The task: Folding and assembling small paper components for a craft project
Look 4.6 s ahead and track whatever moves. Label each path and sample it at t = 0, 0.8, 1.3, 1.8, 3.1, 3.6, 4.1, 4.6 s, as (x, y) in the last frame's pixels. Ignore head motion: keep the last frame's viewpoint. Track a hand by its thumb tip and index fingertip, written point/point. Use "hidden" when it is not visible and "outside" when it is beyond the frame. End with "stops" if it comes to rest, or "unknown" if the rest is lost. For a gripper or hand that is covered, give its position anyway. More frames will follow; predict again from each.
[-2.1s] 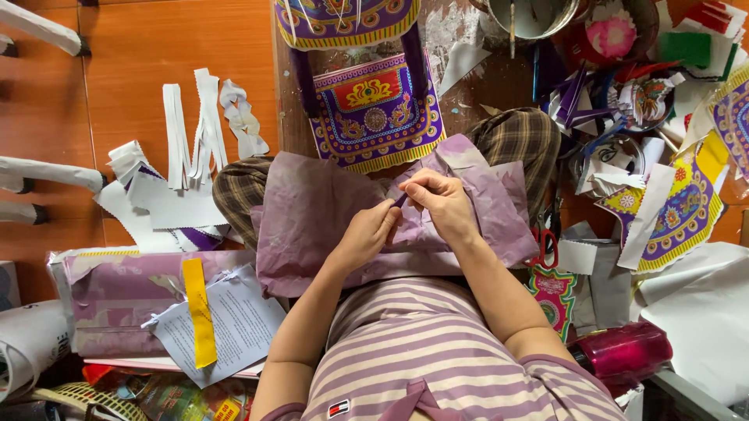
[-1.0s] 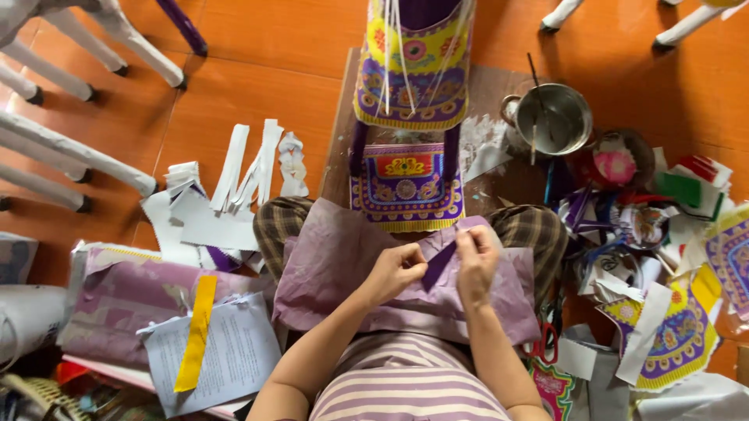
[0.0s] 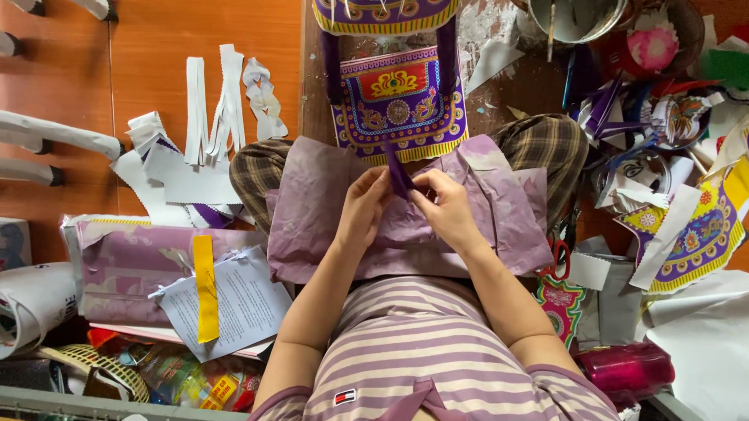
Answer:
purple paper triangle: (398, 173) (399, 175) (401, 179) (401, 182) (562, 121) (618, 109) hidden hidden
purple paper triangle with white back: (493, 62) (493, 62) (493, 62) (493, 62) (493, 62) (493, 62) (488, 71) (435, 159)
left hand: (387, 175)/(393, 171) (393, 175)/(390, 165) (393, 175)/(390, 161) (409, 188)/(401, 190) (403, 193)/(408, 176) (400, 182)/(409, 174) (397, 177)/(406, 173) (416, 169)/(424, 171)
right hand: (409, 194)/(408, 187) (410, 193)/(422, 191) (412, 191)/(410, 181) (414, 183)/(422, 160) (569, 147)/(582, 126) (519, 107)/(521, 107) (488, 69)/(486, 72) (420, 189)/(415, 178)

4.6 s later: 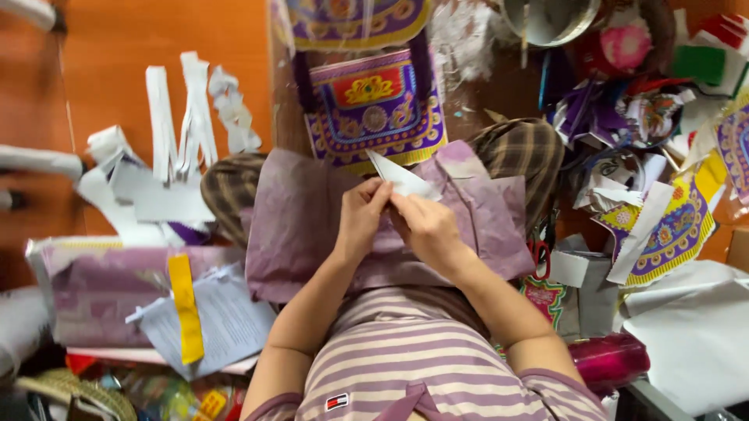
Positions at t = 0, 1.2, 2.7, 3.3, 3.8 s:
purple paper triangle with white back: (404, 181) (389, 243) (385, 224) (397, 226) (396, 222)
purple paper triangle with white back: (404, 181) (416, 193) (389, 164) stops
left hand: (390, 187)/(397, 189) (389, 225)/(391, 210) (385, 214)/(385, 213) (382, 225)/(383, 224) (382, 217)/(377, 210)
right hand: (393, 208)/(387, 199) (422, 191)/(419, 193) (402, 206)/(400, 195) (419, 185)/(422, 197) (419, 182)/(420, 199)

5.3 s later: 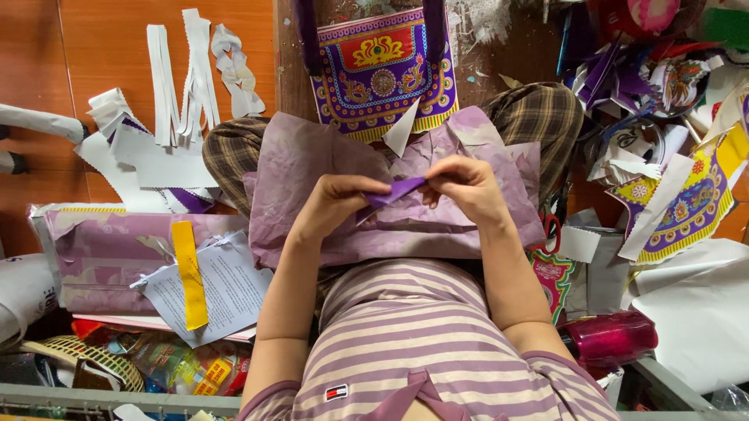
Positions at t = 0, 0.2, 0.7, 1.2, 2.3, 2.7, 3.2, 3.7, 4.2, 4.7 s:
purple paper triangle with white back: (396, 191) (395, 200) (394, 203) (407, 162) (411, 188) (407, 160) (599, 91) hidden hidden hidden
purple paper triangle with white back: (401, 130) (401, 130) (401, 130) (401, 130) (401, 130) (401, 130) (401, 130) (411, 111) (437, 135) (412, 162)
left hand: (370, 200)/(383, 186) (375, 211)/(383, 207) (403, 200)/(405, 212) (408, 179)/(404, 190) (389, 201)/(392, 213) (401, 179)/(396, 172) (386, 115)/(387, 102) (420, 126)/(398, 116) (430, 154)/(427, 152) (411, 164)/(408, 164)
right hand: (430, 180)/(429, 175) (437, 186)/(434, 184) (425, 193)/(413, 199) (402, 170)/(401, 168) (424, 161)/(426, 164) (393, 180)/(406, 153) (594, 94)/(605, 84) (655, 78)/(669, 72) (434, 156)/(437, 137) (412, 176)/(418, 154)

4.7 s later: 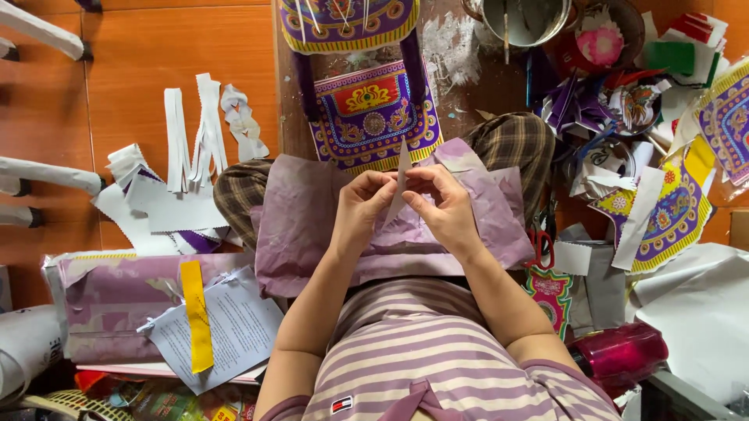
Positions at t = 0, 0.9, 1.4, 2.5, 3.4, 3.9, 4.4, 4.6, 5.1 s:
purple paper triangle with white back: (399, 181) (412, 177) (410, 179) (386, 170) (381, 201) (386, 193) (394, 171) (386, 177) (390, 203)
left hand: (398, 183)/(395, 184) (411, 191)/(407, 180) (412, 190)/(408, 176) (376, 174)/(377, 170) (384, 202)/(377, 197) (393, 218)/(395, 212) (385, 191)/(382, 177) (383, 182)/(374, 185) (372, 204)/(377, 189)
right hand: (400, 194)/(404, 173) (414, 187)/(415, 180) (418, 180)/(413, 178) (403, 194)/(412, 196) (425, 183)/(408, 157) (418, 186)/(424, 181) (416, 162)/(420, 160) (413, 171)/(420, 161) (429, 185)/(430, 173)

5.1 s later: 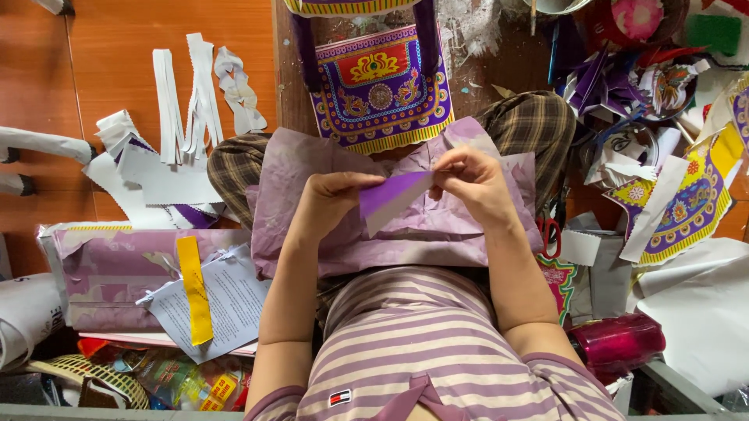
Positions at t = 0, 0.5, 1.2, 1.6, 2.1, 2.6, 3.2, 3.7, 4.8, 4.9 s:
purple paper triangle with white back: (392, 196) (400, 211) (395, 210) (402, 210) (398, 209) (407, 191) (395, 202) (412, 186) (402, 188) (405, 184)
left hand: (373, 197)/(378, 182) (370, 209)/(383, 204) (401, 188)/(406, 185) (405, 187)/(410, 182) (400, 189)/(406, 184) (379, 187)/(384, 183) (375, 213)/(383, 197) (408, 195)/(406, 212) (399, 199)/(396, 218) (399, 195)/(401, 216)
right hand: (433, 179)/(435, 166) (445, 186)/(443, 183) (442, 165)/(426, 139) (416, 171)/(414, 168) (432, 163)/(427, 154) (440, 161)/(439, 162) (429, 188)/(425, 181) (430, 187)/(419, 160) (471, 151)/(471, 159) (436, 170)/(436, 163)

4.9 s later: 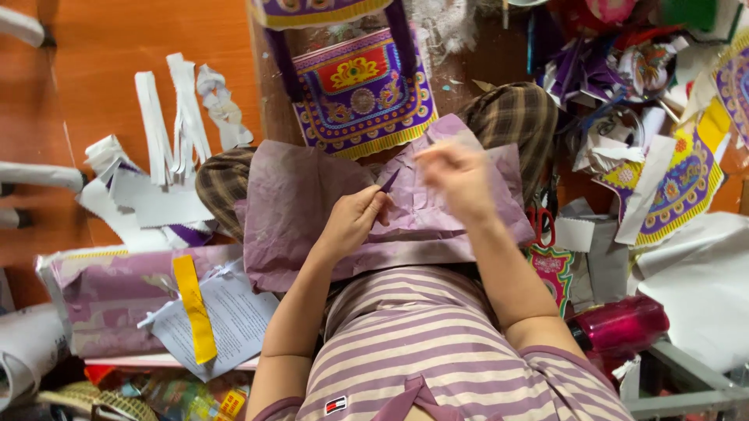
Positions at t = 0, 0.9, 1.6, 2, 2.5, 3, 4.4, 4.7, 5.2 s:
purple paper triangle with white back: (389, 182) (394, 170) (438, 80) (492, 86) (535, 104) (532, 101) (539, 95) (534, 89) (530, 86)
yellow and purple patterned curved paper: (679, 185) (679, 185) (679, 185) (679, 185) (716, 171) (706, 179) (678, 166) stops
wide white paper strip: (645, 191) (645, 191) (645, 191) (645, 191) (673, 172) (674, 173) (653, 171) stops
white fringed paper cutouts: (614, 154) (614, 154) (614, 154) (614, 154) (614, 154) (742, 116) (635, 118) (638, 106) (638, 106)
left hand: (383, 194)/(389, 215) (379, 184)/(365, 154) (431, 95)/(442, 67) (484, 88)/(488, 80) (531, 91)/(542, 88) (527, 93)/(534, 84) (535, 83)/(546, 76) (529, 80)/(537, 71) (523, 79)/(531, 68)
right hand: (419, 165)/(418, 158) (407, 183)/(409, 156) (446, 119)/(448, 104) (497, 127)/(501, 110) (581, 172)/(618, 150) (612, 172)/(627, 152) (561, 138)/(592, 116) (644, 67)/(659, 51) (683, 38)/(705, 14)

